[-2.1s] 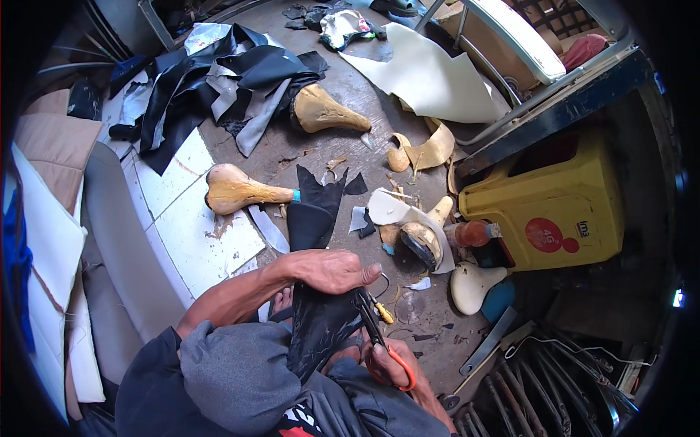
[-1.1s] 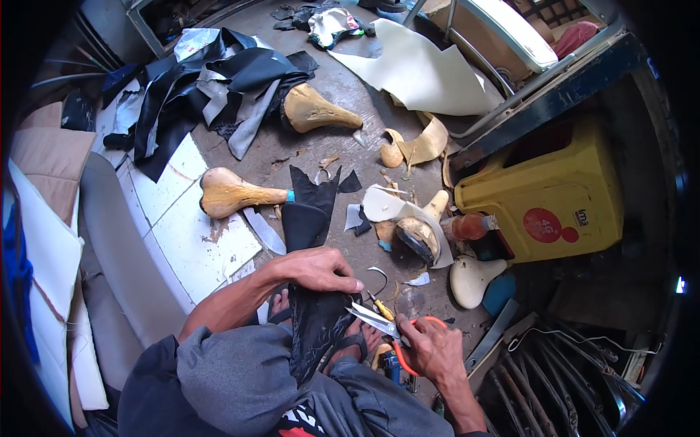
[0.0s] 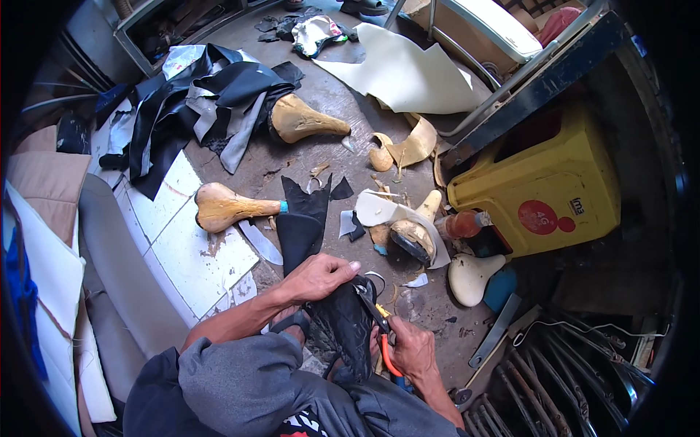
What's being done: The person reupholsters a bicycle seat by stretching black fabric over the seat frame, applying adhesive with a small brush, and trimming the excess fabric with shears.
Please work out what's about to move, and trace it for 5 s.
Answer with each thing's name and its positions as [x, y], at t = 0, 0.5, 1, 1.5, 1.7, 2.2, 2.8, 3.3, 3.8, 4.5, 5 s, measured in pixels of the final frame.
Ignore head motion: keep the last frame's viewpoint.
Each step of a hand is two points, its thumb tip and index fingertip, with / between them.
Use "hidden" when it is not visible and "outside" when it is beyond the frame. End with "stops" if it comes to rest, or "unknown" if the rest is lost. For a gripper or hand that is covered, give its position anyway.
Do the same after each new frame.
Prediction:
orange-handled shears: [383, 328] [385, 325] [371, 325] [360, 322] [349, 320] [342, 312] [343, 314] [390, 327] [409, 307] [380, 301] [378, 303]
black bicycle seat with white logos: [346, 319] [359, 306] [363, 303] [354, 299] [356, 299] [355, 298] [358, 300] [361, 300] [355, 295] [359, 243] [353, 241]
left hand: [359, 265]/[338, 282] [360, 269]/[359, 266] [349, 288]/[357, 284] [338, 277]/[341, 273] [336, 274]/[336, 271] [336, 274]/[334, 273] [335, 279]/[332, 278] [358, 299]/[350, 268] [354, 285]/[339, 268] [344, 238]/[348, 228] [332, 222]/[344, 225]
right hand: [383, 335]/[390, 324] [382, 333]/[394, 327] [369, 332]/[380, 328] [350, 323]/[346, 325] [345, 316]/[333, 319] [340, 308]/[324, 313] [339, 311]/[330, 320] [379, 323]/[375, 323] [391, 304]/[403, 300] [382, 298]/[362, 307] [382, 299]/[361, 312]

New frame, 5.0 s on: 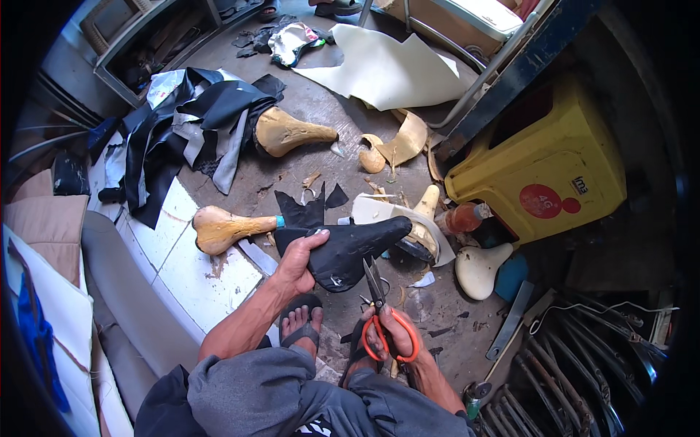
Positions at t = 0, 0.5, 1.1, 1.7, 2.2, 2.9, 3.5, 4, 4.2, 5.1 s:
orange-handled shears: [382, 309] [381, 310] [387, 309] [383, 318] [382, 315] [378, 324] [372, 331] [372, 331] [372, 331] [375, 314]
black bicycle seat with white logos: [351, 249] [357, 264] [360, 265] [352, 265] [351, 274] [332, 277] [333, 289] [327, 299] [322, 310] [347, 259]
left hand: [327, 232]/[340, 234] [336, 244]/[344, 246] [345, 248]/[350, 244] [342, 251]/[343, 242] [345, 262]/[348, 250] [347, 264]/[343, 243] [362, 257]/[349, 264] [385, 288]/[362, 287] [391, 309]/[365, 300] [348, 241]/[345, 243]
right hand: [385, 306]/[367, 320] [385, 307]/[364, 320] [394, 304]/[368, 321] [391, 314]/[369, 333] [386, 313]/[366, 331] [383, 326]/[371, 327] [383, 329]/[350, 319] [378, 329]/[367, 339] [373, 331]/[374, 341] [369, 324]/[386, 310]

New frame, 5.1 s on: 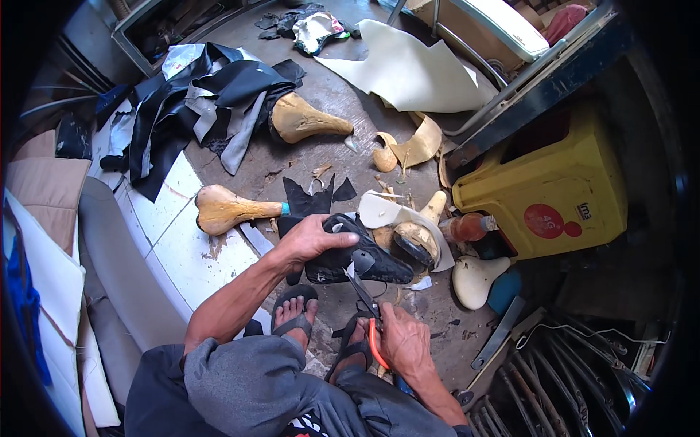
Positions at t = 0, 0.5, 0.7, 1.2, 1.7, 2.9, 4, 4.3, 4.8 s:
orange-handled shears: [374, 312] [401, 297] [394, 293] [390, 287] [391, 288] [390, 303] [380, 310] [383, 313] [389, 319]
black bicycle seat with white logos: [352, 255] [364, 256] [363, 253] [368, 251] [371, 256] [344, 280] [339, 299] [339, 303] [317, 298]
left hand: [356, 236]/[352, 238] [348, 226]/[358, 233] [342, 224]/[357, 230] [349, 234]/[356, 233] [353, 243]/[353, 239] [359, 232]/[369, 235] [380, 262]/[370, 236] [384, 271]/[370, 247] [378, 292]/[362, 271]
right hand: [367, 322]/[385, 310] [405, 305]/[405, 286] [390, 302]/[402, 288] [385, 296]/[398, 286] [386, 287]/[398, 283] [403, 303]/[368, 306] [387, 305]/[356, 320] [385, 307]/[361, 326] [396, 317]/[370, 335]

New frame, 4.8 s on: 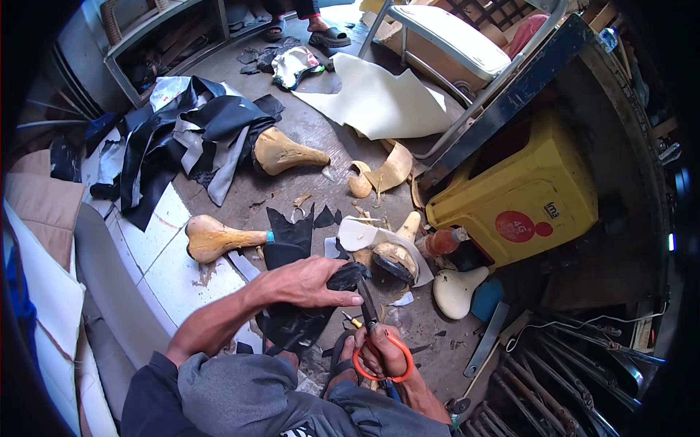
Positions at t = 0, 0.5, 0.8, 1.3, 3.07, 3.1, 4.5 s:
orange-handled shears: [373, 328] [371, 344] [370, 346] [386, 335] [392, 312] [391, 313] [390, 304]
black bicycle seat with white logos: [305, 312] [278, 300] [278, 300] [296, 307] [331, 327] [331, 328] [344, 323]
left hand: [360, 302]/[344, 287] [326, 320]/[326, 297] [321, 319]/[320, 303] [340, 310]/[330, 298] [364, 309]/[343, 271] [364, 308]/[340, 269] [362, 286]/[360, 276]
right hand: [379, 324]/[357, 345] [368, 347]/[361, 358] [376, 345]/[359, 365] [369, 346]/[379, 340] [391, 321]/[394, 299] [389, 322]/[393, 301] [362, 304]/[375, 291]

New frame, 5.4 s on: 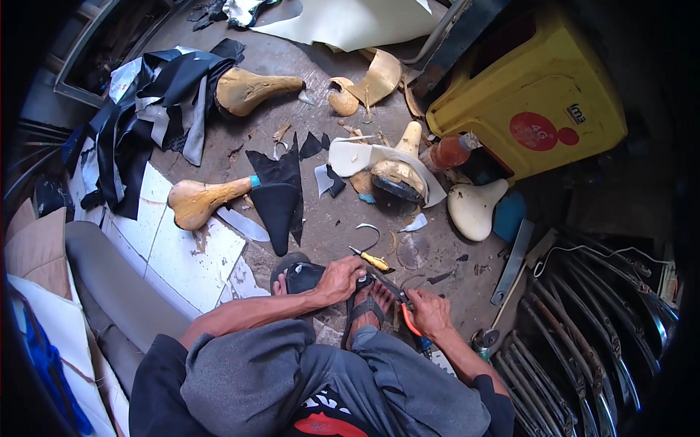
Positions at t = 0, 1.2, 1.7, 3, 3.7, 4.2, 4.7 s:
orange-handled shears: [402, 299] [397, 298] [404, 289] [451, 274] stops
black bicycle seat with white logos: [311, 279] [307, 278] [308, 278] [322, 280] [311, 296] [324, 212] [322, 218]
plain black bicycle seat: [276, 212] [276, 212] [276, 212] [276, 212] [276, 214] [383, 205] [420, 202]
left hand: [361, 271]/[361, 268] [362, 270]/[361, 267] [361, 268]/[361, 264] [354, 279]/[352, 256] [329, 279]/[320, 265] [301, 188]/[308, 180] [328, 190]/[313, 184]
right hand: [405, 304]/[407, 292] [400, 301]/[402, 284] [403, 292]/[400, 276] [443, 276]/[455, 260] [280, 212]/[278, 183] [399, 219]/[413, 181] [412, 231]/[402, 230]

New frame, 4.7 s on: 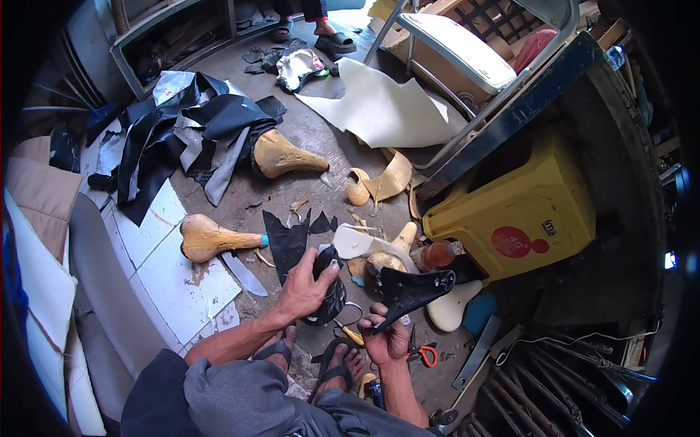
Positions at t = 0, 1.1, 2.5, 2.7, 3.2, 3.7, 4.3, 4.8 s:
black bicycle seat with white logos: [327, 290] [365, 287] [348, 273] [342, 273] [362, 290] [367, 295] [364, 294] [350, 334]
plain black bicycle seat: [409, 292] [392, 289] [372, 293] [369, 292] [373, 302] [387, 306] [378, 300] [378, 331]
left hand: [338, 268]/[325, 260] [382, 314]/[371, 277] [369, 280]/[342, 259] [359, 278]/[337, 259] [376, 324]/[360, 282] [384, 326]/[370, 286] [381, 318]/[366, 282] [386, 313]/[368, 279]
right hand: [397, 314]/[389, 312] [379, 314]/[377, 292] [369, 305]/[375, 288] [379, 306]/[397, 288] [359, 318]/[387, 290] [379, 320]/[401, 287] [376, 315]/[393, 282] [385, 322]/[399, 282]

